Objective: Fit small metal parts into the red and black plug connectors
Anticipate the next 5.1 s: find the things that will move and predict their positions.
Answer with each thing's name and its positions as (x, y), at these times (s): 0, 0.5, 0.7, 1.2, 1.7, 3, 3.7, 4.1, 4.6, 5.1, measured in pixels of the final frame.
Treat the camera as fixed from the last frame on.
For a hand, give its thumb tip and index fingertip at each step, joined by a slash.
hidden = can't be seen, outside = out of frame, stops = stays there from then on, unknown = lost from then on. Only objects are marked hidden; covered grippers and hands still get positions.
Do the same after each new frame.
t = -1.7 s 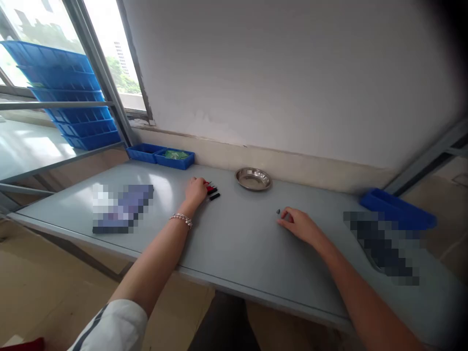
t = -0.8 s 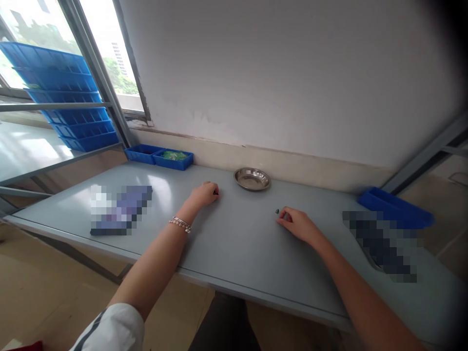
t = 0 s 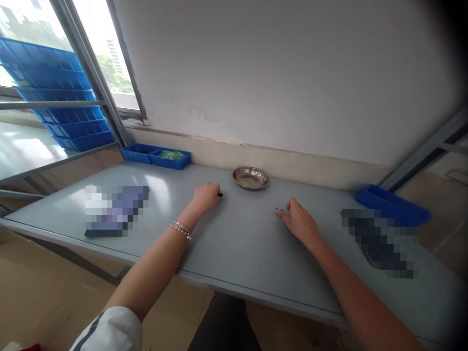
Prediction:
black plug connector: (220, 194) (242, 197) (245, 199) (251, 201) (258, 210) stops
small metal part: hidden (282, 210) (282, 209) (279, 203) (268, 210) (264, 212) stops
left hand: (216, 197)/(218, 195) (241, 201)/(244, 198) (244, 203)/(246, 200) (251, 205)/(255, 202) (258, 215)/(262, 212) stops
right hand: (278, 211)/(286, 210) (282, 212)/(284, 214) (281, 212)/(283, 211) (278, 205)/(279, 206) (266, 212)/(266, 210) (264, 215)/(265, 221) (262, 218)/(264, 219) (264, 213)/(267, 219) (265, 213)/(268, 224) (266, 215)/(271, 224)

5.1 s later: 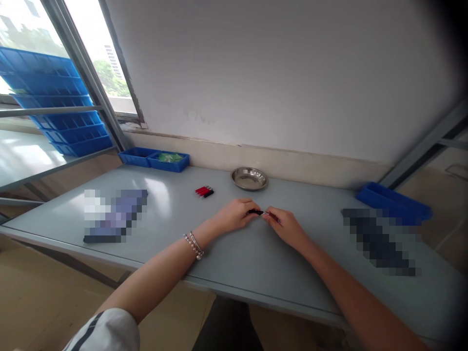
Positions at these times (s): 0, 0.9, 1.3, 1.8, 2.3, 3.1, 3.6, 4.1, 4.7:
black plug connector: (257, 212) (228, 179) (198, 178) (201, 185) hidden hidden hidden hidden (201, 188)
black plug connector: (209, 194) (209, 194) (209, 194) (209, 194) (209, 194) (211, 192) (212, 193) (213, 195) (257, 211)
small metal part: (264, 214) (234, 178) (204, 177) hidden hidden hidden hidden hidden (208, 185)
small metal part: (275, 210) (275, 210) hidden hidden hidden hidden (275, 208) (274, 206) (265, 210)
left hand: (258, 215)/(261, 213) (229, 183)/(230, 180) (198, 180)/(199, 180) (202, 185)/(202, 187) (202, 185)/(200, 186) (212, 197)/(211, 192) (209, 197)/(210, 194) (210, 199)/(210, 197) (254, 216)/(256, 213)
right hand: (265, 215)/(271, 224) (276, 206)/(278, 201) (277, 210)/(282, 209) (276, 209)/(277, 211) (275, 211)/(275, 211) (276, 210)/(275, 210) (275, 210)/(274, 211) (274, 208)/(272, 207) (266, 213)/(263, 210)

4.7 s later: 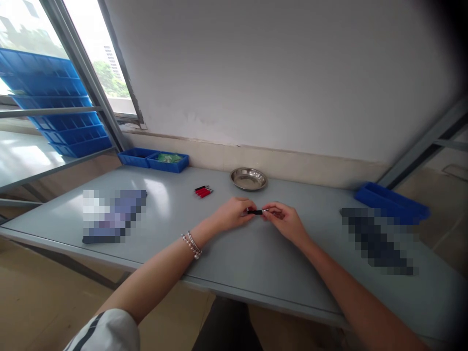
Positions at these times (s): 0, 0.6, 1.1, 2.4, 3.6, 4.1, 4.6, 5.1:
black plug connector: (256, 212) (255, 211) (256, 212) (256, 210) (213, 180) (191, 181) (195, 186) (194, 187)
small metal part: (264, 211) (263, 213) (263, 214) (264, 211) (218, 177) (196, 179) (199, 184) hidden
left hand: (253, 217)/(255, 213) (253, 216)/(255, 213) (254, 216)/(256, 213) (256, 216)/(257, 213) (211, 182)/(211, 182) (189, 183)/(189, 183) (193, 187)/(192, 187) (200, 185)/(199, 185)
right hand: (264, 213)/(262, 210) (263, 215)/(263, 213) (263, 212)/(267, 224) (263, 214)/(264, 214) (261, 218)/(257, 212) (262, 217)/(259, 214) stops

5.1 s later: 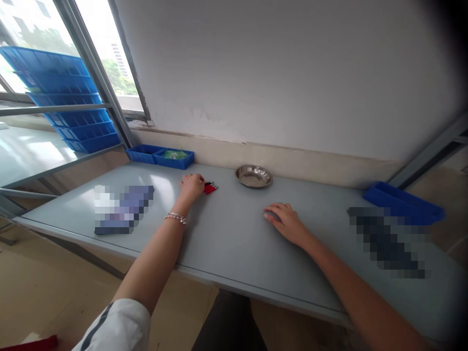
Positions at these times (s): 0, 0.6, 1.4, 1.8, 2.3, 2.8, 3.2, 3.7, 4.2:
red plug connector: (210, 190) (211, 189) (213, 188) (213, 190) (238, 195) (262, 210) stops
small metal part: hidden hidden hidden (217, 188) (245, 192) hidden hidden hidden hidden
left hand: (205, 182)/(204, 182) (224, 197)/(222, 195) (210, 189)/(209, 188) (212, 191)/(210, 190) (236, 200)/(238, 197) (259, 214)/(262, 211) (263, 214)/(262, 214) (262, 213)/(262, 212) (261, 211)/(263, 208)
right hand: (266, 215)/(263, 213) (267, 215)/(263, 213) (266, 216)/(263, 213) (266, 216)/(263, 214) (269, 210)/(267, 206) (270, 207)/(275, 222) stops

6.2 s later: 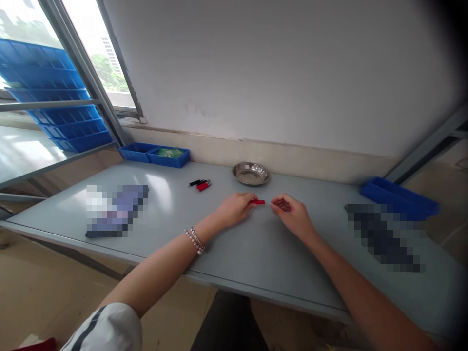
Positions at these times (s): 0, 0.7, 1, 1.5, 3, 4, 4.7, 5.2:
red plug connector: (259, 202) (201, 171) (200, 177) (198, 178) hidden (196, 186) stops
red plug connector: (203, 187) (203, 187) (203, 187) (203, 187) (203, 187) (228, 188) (259, 207) (261, 207)
small metal part: (273, 203) (283, 206) (281, 209) hidden hidden hidden (290, 203) hidden
small metal part: hidden hidden hidden hidden (214, 187) (233, 186) hidden hidden
left hand: (255, 205)/(257, 202) (198, 174)/(198, 174) (197, 180)/(197, 180) (195, 181)/(195, 182) (204, 181)/(203, 180) (232, 190)/(231, 190) (262, 215)/(258, 212) (262, 212)/(261, 211)
right hand: (272, 205)/(272, 205) (283, 207)/(281, 210) (282, 210)/(279, 212) (282, 211)/(279, 213) (286, 207)/(284, 208) (284, 201)/(284, 200) (265, 208)/(270, 220) (265, 207)/(266, 212)

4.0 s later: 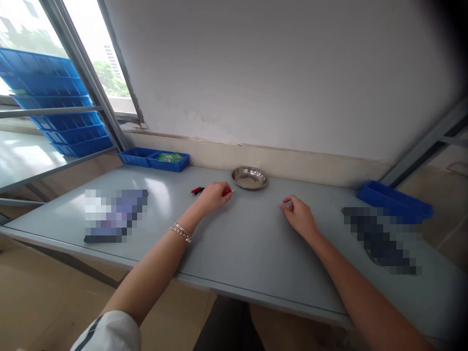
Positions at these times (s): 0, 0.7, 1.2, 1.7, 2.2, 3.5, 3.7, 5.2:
red plug connector: (227, 192) (256, 212) (258, 211) (257, 211) (258, 211) (259, 209) (258, 209) (203, 178)
small metal part: (233, 190) hidden hidden (265, 213) hidden (267, 209) (267, 210) (278, 204)
left hand: (231, 194)/(230, 194) (261, 219)/(257, 216) (261, 216)/(260, 215) (260, 217)/(260, 215) (261, 217)/(258, 212) (258, 210)/(259, 212) (261, 216)/(259, 208) (203, 178)/(202, 181)
right hand: (282, 205)/(283, 204) (264, 212)/(268, 224) (264, 211)/(264, 216) (265, 216)/(266, 218) (265, 212)/(267, 215) (267, 212)/(266, 211) (267, 212)/(265, 211) (279, 207)/(275, 206)

